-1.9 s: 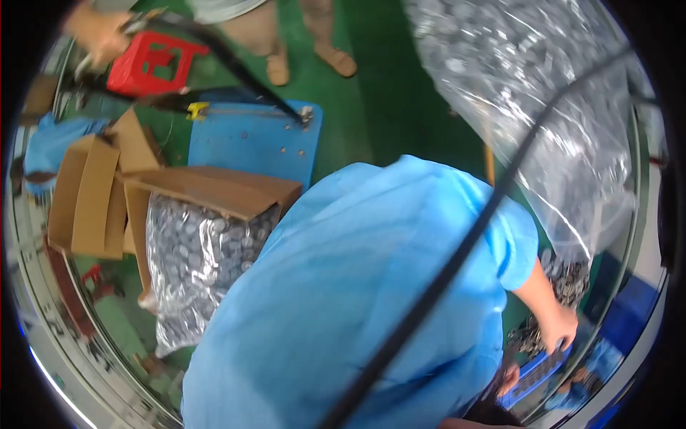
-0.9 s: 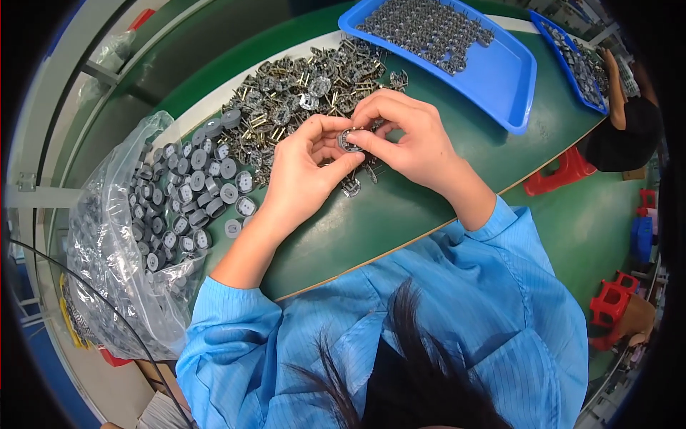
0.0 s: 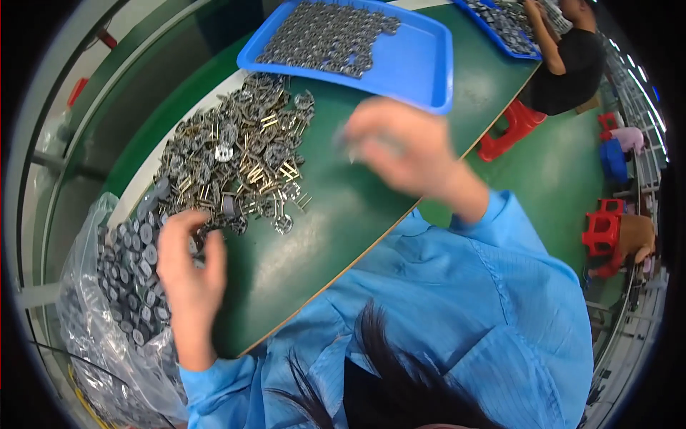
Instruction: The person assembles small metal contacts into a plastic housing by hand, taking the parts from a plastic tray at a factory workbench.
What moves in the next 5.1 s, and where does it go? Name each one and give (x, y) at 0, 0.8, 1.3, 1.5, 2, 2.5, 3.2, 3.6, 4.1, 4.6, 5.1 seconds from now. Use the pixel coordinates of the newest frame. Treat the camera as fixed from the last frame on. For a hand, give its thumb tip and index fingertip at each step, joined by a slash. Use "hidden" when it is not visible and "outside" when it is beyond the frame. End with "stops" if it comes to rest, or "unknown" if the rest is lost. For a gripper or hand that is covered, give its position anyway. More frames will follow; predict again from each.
round gray plastic housing: hidden (177, 234) (283, 182) (286, 187) (278, 187) (298, 208) (385, 47) hidden hidden hidden hidden
two-pin metal contact insert: hidden hidden (347, 139) (346, 137) (280, 187) (303, 203) (386, 46) hidden hidden hidden hidden
round gray plastic housing: hidden hidden hidden hidden hidden hidden (155, 184) (239, 170) (275, 184) (288, 188) (366, 73)
two-pin metal contact insert: hidden hidden (324, 108) (324, 108) (324, 108) (324, 108) (324, 108) (324, 108) (277, 182) (292, 185) (368, 71)
round gray plastic housing: hidden hidden hidden hidden hidden hidden hidden (226, 196) (255, 195) (267, 198) (244, 198)
left hand: (210, 236)/(202, 219) (165, 235)/(164, 232) (297, 199)/(288, 162) (298, 201)/(287, 170) (293, 200)/(275, 173) (310, 218)/(294, 197) (152, 202)/(145, 184) (211, 175)/(231, 159) (271, 198)/(267, 170) (277, 200)/(275, 177) (254, 202)/(247, 182)
right hand: (361, 143)/(351, 131) (357, 45)/(352, 35) (358, 167)/(356, 150) (355, 129)/(353, 117) (284, 189)/(287, 175) (311, 201)/(306, 186) (385, 48)/(393, 45) (333, 95)/(329, 81) (280, 181)/(277, 171) (297, 189)/(290, 178) (373, 79)/(371, 67)

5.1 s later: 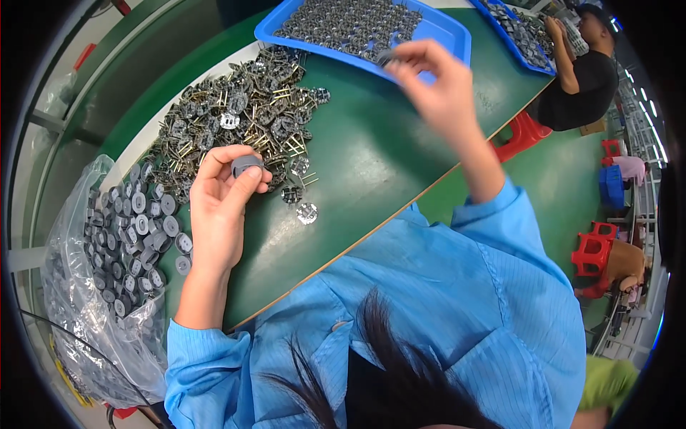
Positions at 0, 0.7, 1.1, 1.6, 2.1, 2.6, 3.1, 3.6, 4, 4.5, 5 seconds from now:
round gray plastic housing: (247, 166) (256, 159) (272, 172) (277, 177) (277, 174) (280, 166) (285, 170) (286, 177) (295, 194) (414, 51) hidden
two-pin metal contact insert: hidden (303, 163) (349, 140) (342, 137) (342, 137) (351, 154) (287, 169) (291, 174) (299, 191) (415, 50) hidden
round gray plastic housing: hidden hidden hidden hidden hidden (198, 253) (198, 253) (198, 253) (198, 253) (226, 229) (212, 188)
left hand: (256, 171)/(251, 151) (253, 156)/(254, 140) (286, 186)/(272, 151) (292, 194)/(280, 158) (293, 192)/(284, 152) (291, 185)/(277, 150) (301, 182)/(283, 154) (300, 188)/(285, 163) (306, 203)/(297, 178) (221, 246)/(214, 226) (213, 204)/(203, 183)
right hand: (393, 66)/(392, 54) (325, 152)/(303, 148) (355, 154)/(373, 155) (405, 58)/(408, 48) (378, 90)/(367, 77) (359, 152)/(358, 135) (292, 166)/(295, 157) (294, 170)/(298, 158) (306, 192)/(303, 175) (415, 52)/(418, 46) (379, 68)/(379, 58)

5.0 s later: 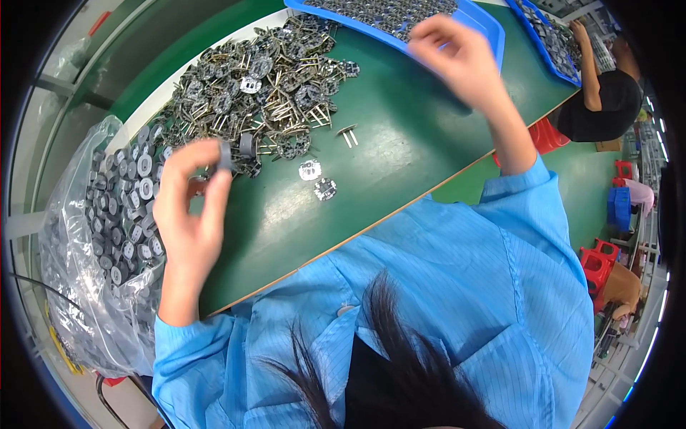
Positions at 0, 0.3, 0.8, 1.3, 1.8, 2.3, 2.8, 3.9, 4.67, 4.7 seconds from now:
round gray plastic housing: (223, 157) (251, 87) (304, 125) (322, 142) (323, 150) (317, 147) (320, 145) hidden hidden hidden
two-pin metal contact insert: (347, 134) (361, 121) (366, 134) (329, 142) (327, 148) (328, 148) (328, 145) hidden hidden hidden
round gray plastic housing: hidden (245, 127) (271, 143) (290, 159) (292, 162) (284, 163) (286, 155) (253, 123) (304, 157) (305, 159)
two-pin metal contact insert: (325, 189) (325, 189) (325, 189) (325, 189) (325, 189) (325, 189) (325, 189) (325, 189) (309, 151) (310, 151)
round gray plastic housing: hidden (241, 135) (276, 163) (277, 169) (278, 175) (278, 181) (278, 184) (259, 146) (278, 158) (280, 158)
left hand: (223, 173)/(214, 151) (222, 89)/(255, 84) (295, 133)/(299, 121) (303, 156)/(318, 134) (306, 156)/(323, 142) (304, 155)/(319, 147) (302, 153)/(318, 139) (265, 116)/(268, 93) (320, 161)/(303, 133) (322, 162)/(306, 133)
right hand: (412, 49)/(413, 40) (370, 117)/(375, 113) (368, 129)/(365, 121) (339, 135)/(334, 124) (333, 142)/(333, 131) (330, 146)/(328, 133) (332, 141)/(329, 124) (428, 36)/(438, 25) (328, 143)/(331, 129) (325, 147)/(327, 132)

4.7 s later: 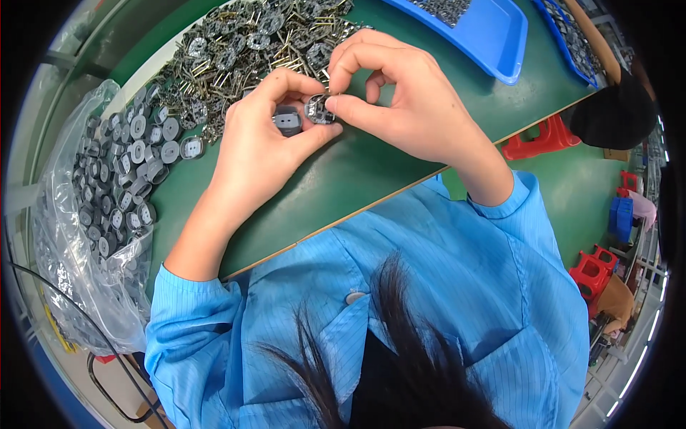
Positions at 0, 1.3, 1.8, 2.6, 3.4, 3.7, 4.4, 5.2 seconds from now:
round gray plastic housing: (318, 109) (464, 29) (490, 7) outside hidden hidden hidden hidden
two-pin metal contact insert: (322, 108) (464, 29) (491, 5) outside hidden hidden hidden hidden
round gray plastic housing: (286, 120) (281, 100) (300, 103) (297, 85) (310, 101) (314, 97) (317, 106) (318, 110)
two-pin metal contact insert: hidden hidden hidden hidden (383, 62) (375, 61) (320, 105) (324, 108)
left hand: (332, 127)/(316, 95) (301, 99)/(296, 79) (290, 91)/(302, 80) (279, 68)/(298, 66) (326, 120)/(323, 77) (327, 122)/(320, 80) (330, 124)/(318, 91) (336, 130)/(323, 95)
right hand: (337, 108)/(341, 92) (456, 30)/(456, 34) (491, 7)/(497, 6) (364, 72)/(360, 60) (384, 71)/(378, 47) (386, 60)/(381, 39) (330, 98)/(336, 86) (330, 107)/(336, 90)

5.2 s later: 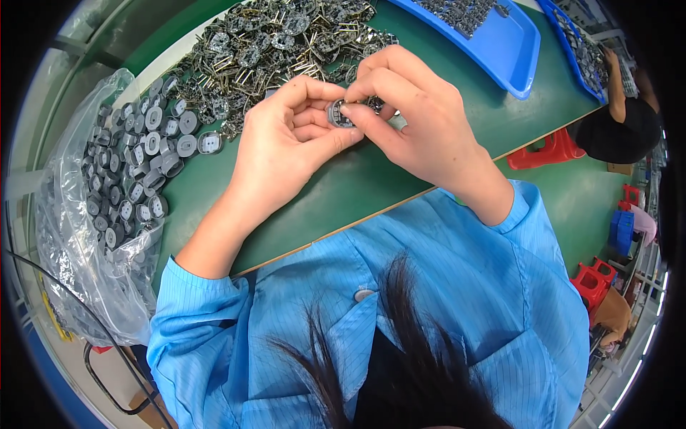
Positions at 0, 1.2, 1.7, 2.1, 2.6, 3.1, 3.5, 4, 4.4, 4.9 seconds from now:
round gray plastic housing: (340, 113) (508, 17) hidden hidden hidden hidden hidden hidden hidden hidden
two-pin metal contact insert: (345, 110) (509, 17) hidden hidden hidden hidden hidden hidden hidden hidden
round gray plastic housing: (210, 143) (237, 152) (291, 53) (349, 89) (366, 109) (353, 93) (339, 104) (335, 113) (355, 104) (364, 113)
two-pin metal contact insert: (397, 104) (397, 104) (397, 104) (397, 104) (417, 114) (387, 95) (364, 112) (355, 108) (360, 104) (367, 114)
round gray plastic housing: hidden hidden (275, 84) (311, 99) (332, 112) (316, 98) (317, 101) (312, 113) (323, 106) (328, 112)
left hand: (356, 133)/(344, 97) (221, 167)/(217, 145) (257, 52)/(293, 46) (327, 97)/(332, 75) (342, 111)/(350, 95) (341, 104)/(343, 80) (318, 75)/(330, 92) (317, 74)/(334, 100) (335, 106)/(347, 87) (345, 121)/(349, 90)
right hand: (352, 110)/(359, 94) (512, 25)/(515, 20) (501, 13)/(509, 15) (412, 109)/(408, 91) (428, 109)/(417, 95) (400, 91)/(393, 81) (371, 113)/(361, 96) (360, 102)/(363, 91) (366, 93)/(370, 84) (369, 114)/(366, 97)

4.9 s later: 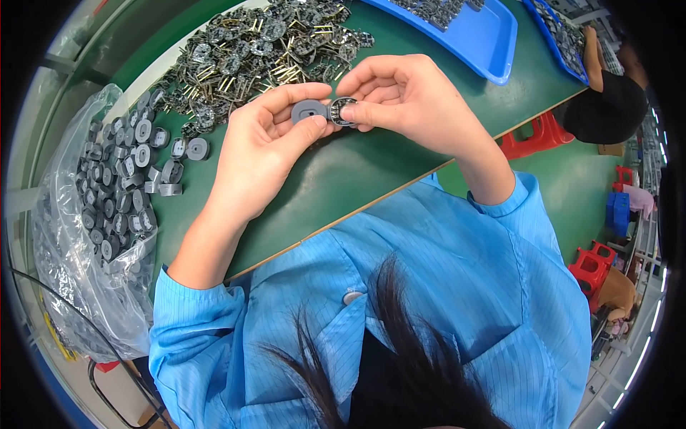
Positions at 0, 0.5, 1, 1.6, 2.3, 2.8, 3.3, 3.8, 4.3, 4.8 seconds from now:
round gray plastic housing: (343, 110) (347, 128) (468, 12) hidden hidden hidden hidden hidden hidden hidden
two-pin metal contact insert: (346, 110) (353, 137) (469, 11) hidden hidden hidden hidden hidden hidden hidden
round gray plastic housing: (309, 112) (316, 127) (271, 101) (297, 96) (319, 108) (321, 112) (339, 126) (470, 22) hidden hidden
two-pin metal contact insert: (361, 94) (361, 94) (361, 94) (353, 95) (350, 99) (321, 113) (336, 124) (475, 20) hidden hidden
round gray plastic housing: (197, 149) (197, 149) (197, 149) (197, 149) (197, 149) (197, 149) (197, 149) (203, 151) (231, 68) (320, 79)
round gray plastic housing: hidden hidden hidden hidden hidden hidden hidden hidden (209, 102) (285, 91)
left hand: (325, 119)/(328, 89) (329, 139)/(331, 105) (298, 103)/(299, 90) (317, 113)/(307, 73) (330, 125)/(315, 94) (334, 131)/(323, 99) (336, 140)/(334, 112) (193, 174)/(191, 146) (190, 75)/(222, 62) (300, 93)/(303, 73)
right hand: (347, 110)/(344, 95) (364, 140)/(360, 123) (472, 13)/(477, 12) (360, 98)/(357, 84) (356, 91)/(353, 87) (330, 106)/(339, 91) (347, 125)/(341, 108) (477, 26)/(480, 21) (473, 15)/(480, 19) (349, 119)/(368, 102)

